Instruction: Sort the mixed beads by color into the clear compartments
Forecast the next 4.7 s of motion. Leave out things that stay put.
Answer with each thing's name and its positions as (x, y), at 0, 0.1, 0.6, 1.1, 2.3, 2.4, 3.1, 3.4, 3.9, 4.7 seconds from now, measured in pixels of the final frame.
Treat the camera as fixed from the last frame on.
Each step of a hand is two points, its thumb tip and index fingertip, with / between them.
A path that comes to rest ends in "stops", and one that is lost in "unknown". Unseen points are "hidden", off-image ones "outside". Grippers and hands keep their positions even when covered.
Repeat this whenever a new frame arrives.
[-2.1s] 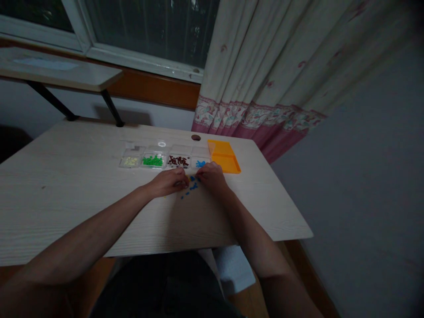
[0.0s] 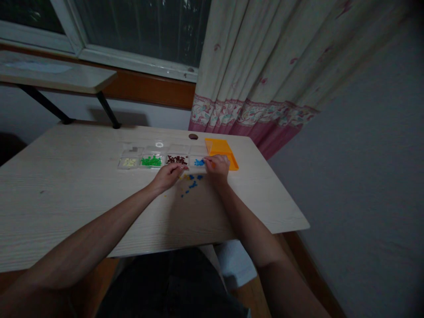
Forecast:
small blue bead: hidden hidden hidden (189, 178) (186, 168) (185, 167) (188, 165) (201, 160) hidden hidden
small blue bead: hidden hidden hidden hidden hidden hidden hidden hidden (188, 177) (187, 167)
left hand: (185, 167)/(187, 169) (185, 167)/(187, 169) (187, 177)/(190, 172) (189, 178)/(189, 177) (184, 166)/(182, 171) (183, 164)/(181, 170) (185, 165)/(185, 169) (184, 165)/(187, 168) (187, 178)/(188, 174) (185, 165)/(183, 171)
right hand: (205, 159)/(204, 159) (205, 159)/(205, 159) (205, 159)/(204, 159) (203, 160)/(202, 161) (188, 172)/(187, 167) (185, 174)/(184, 167) (190, 166)/(191, 166) (203, 159)/(202, 160) (202, 160)/(200, 161) (188, 171)/(185, 168)

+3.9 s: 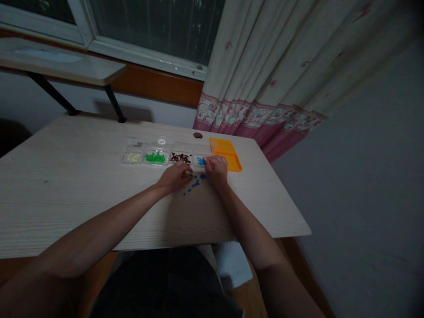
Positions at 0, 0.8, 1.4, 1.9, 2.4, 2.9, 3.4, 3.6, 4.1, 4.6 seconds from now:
small blue bead: (191, 176) (190, 166) (200, 161) hidden hidden hidden hidden hidden hidden hidden
small blue bead: hidden hidden hidden (196, 175) (193, 175) (189, 166) (202, 159) hidden hidden hidden
left hand: (190, 177)/(191, 173) (189, 164)/(186, 169) (188, 164)/(188, 168) (193, 179)/(196, 176) (192, 176)/(192, 177) (190, 163)/(187, 168) (187, 162)/(189, 168) (188, 162)/(189, 169) (189, 186)/(191, 182) (189, 192)/(189, 190)
right hand: (206, 159)/(204, 160) (191, 169)/(189, 167) (200, 161)/(201, 161) (206, 159)/(204, 159) (205, 160)/(204, 160) (191, 169)/(189, 165) (204, 160)/(203, 160) (211, 158)/(211, 158) stops

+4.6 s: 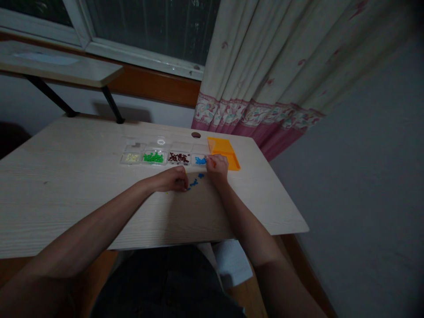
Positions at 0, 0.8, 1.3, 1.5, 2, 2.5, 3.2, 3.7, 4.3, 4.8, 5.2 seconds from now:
small blue bead: (184, 190) (183, 164) (185, 168) (185, 168) (204, 159) hidden hidden hidden hidden hidden hidden
small blue bead: hidden hidden hidden hidden (189, 189) (190, 186) (191, 183) (189, 177) (190, 178) (187, 167) (187, 168)
left hand: (188, 191)/(188, 189) (185, 163)/(182, 164) (187, 167)/(185, 164) (187, 167)/(185, 165) (186, 170)/(187, 168) (189, 190)/(192, 181) (191, 185)/(192, 185) (188, 177)/(190, 178) (189, 180)/(189, 179) (186, 164)/(184, 169) (186, 165)/(185, 170)
right hand: (207, 158)/(206, 157) (187, 169)/(185, 165) (185, 170)/(186, 168) (185, 171)/(186, 169) (206, 158)/(205, 159) (207, 158)/(205, 158) (205, 158)/(204, 160) (203, 161)/(202, 162) (201, 161)/(200, 162) (190, 170)/(188, 165) (190, 169)/(188, 168)

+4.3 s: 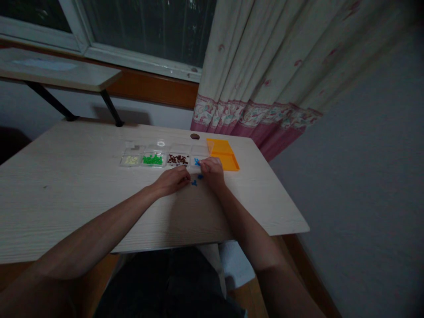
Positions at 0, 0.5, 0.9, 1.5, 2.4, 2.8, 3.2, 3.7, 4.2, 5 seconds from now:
small blue bead: (189, 180) (187, 169) (186, 170) (203, 160) hidden hidden hidden hidden hidden hidden
small blue bead: hidden (188, 183) (188, 183) (188, 183) (188, 181) (186, 169) (185, 169) (185, 168) (203, 160) hidden
left hand: (189, 181)/(188, 181) (185, 166)/(184, 170) (185, 167)/(184, 172) (186, 175)/(189, 174) (187, 183)/(188, 183) (186, 171)/(184, 171) (186, 168)/(182, 167) (185, 168)/(185, 165) (187, 173)/(187, 169) (189, 185)/(191, 183)
right hand: (200, 163)/(199, 164) (189, 172)/(187, 167) (189, 171)/(188, 170) (205, 160)/(204, 161) (204, 160)/(202, 161) (196, 165)/(194, 164) (185, 171)/(184, 166) (186, 171)/(185, 169) (206, 160)/(204, 159) (204, 160)/(203, 158)

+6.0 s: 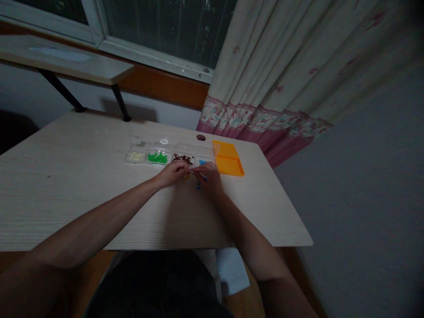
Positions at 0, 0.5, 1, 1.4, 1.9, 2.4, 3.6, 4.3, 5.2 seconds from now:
small blue bead: (190, 170) (190, 169) (203, 163) hidden hidden hidden hidden hidden hidden
small blue bead: hidden hidden (197, 187) (197, 187) (198, 188) (196, 184) (191, 170) (208, 160) hidden
left hand: (191, 168)/(188, 173) (191, 169)/(188, 174) (190, 164)/(190, 171) (192, 171)/(191, 175) (198, 190)/(198, 187) (195, 186)/(193, 184) (190, 168)/(188, 173) (192, 174)/(192, 175) (194, 186)/(195, 185)
right hand: (193, 172)/(191, 170) (192, 172)/(188, 170) (203, 164)/(201, 165) (208, 162)/(207, 162) (207, 162)/(206, 163) (207, 163)/(205, 163) (193, 173)/(191, 173) (210, 161)/(208, 160) (209, 162)/(206, 162)

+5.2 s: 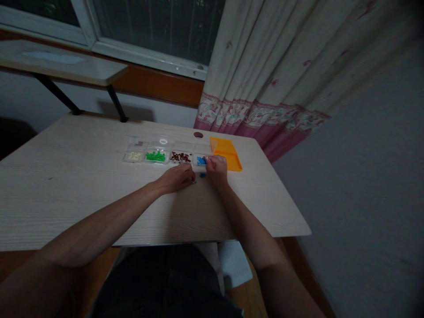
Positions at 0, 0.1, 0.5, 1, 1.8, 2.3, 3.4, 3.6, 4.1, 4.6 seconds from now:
small blue bead: (195, 178) (194, 177) (188, 162) (190, 164) (204, 159) hidden hidden hidden hidden hidden
small blue bead: hidden hidden hidden hidden (195, 183) (195, 182) (189, 166) (190, 166) (205, 157) hidden
left hand: (193, 182)/(193, 181) (193, 181)/(193, 181) (187, 162)/(186, 165) (190, 164)/(189, 161) (190, 167)/(192, 164) (193, 182)/(196, 178) (189, 164)/(187, 168) (190, 164)/(187, 169) (189, 164)/(191, 167) (193, 178)/(201, 173)
right hand: (207, 158)/(204, 159) (207, 158)/(204, 159) (194, 166)/(193, 163) (189, 169)/(190, 163) (205, 159)/(204, 160) (209, 158)/(206, 155) (190, 170)/(188, 167) (191, 169)/(189, 168) (208, 157)/(205, 158) (209, 157)/(207, 157)

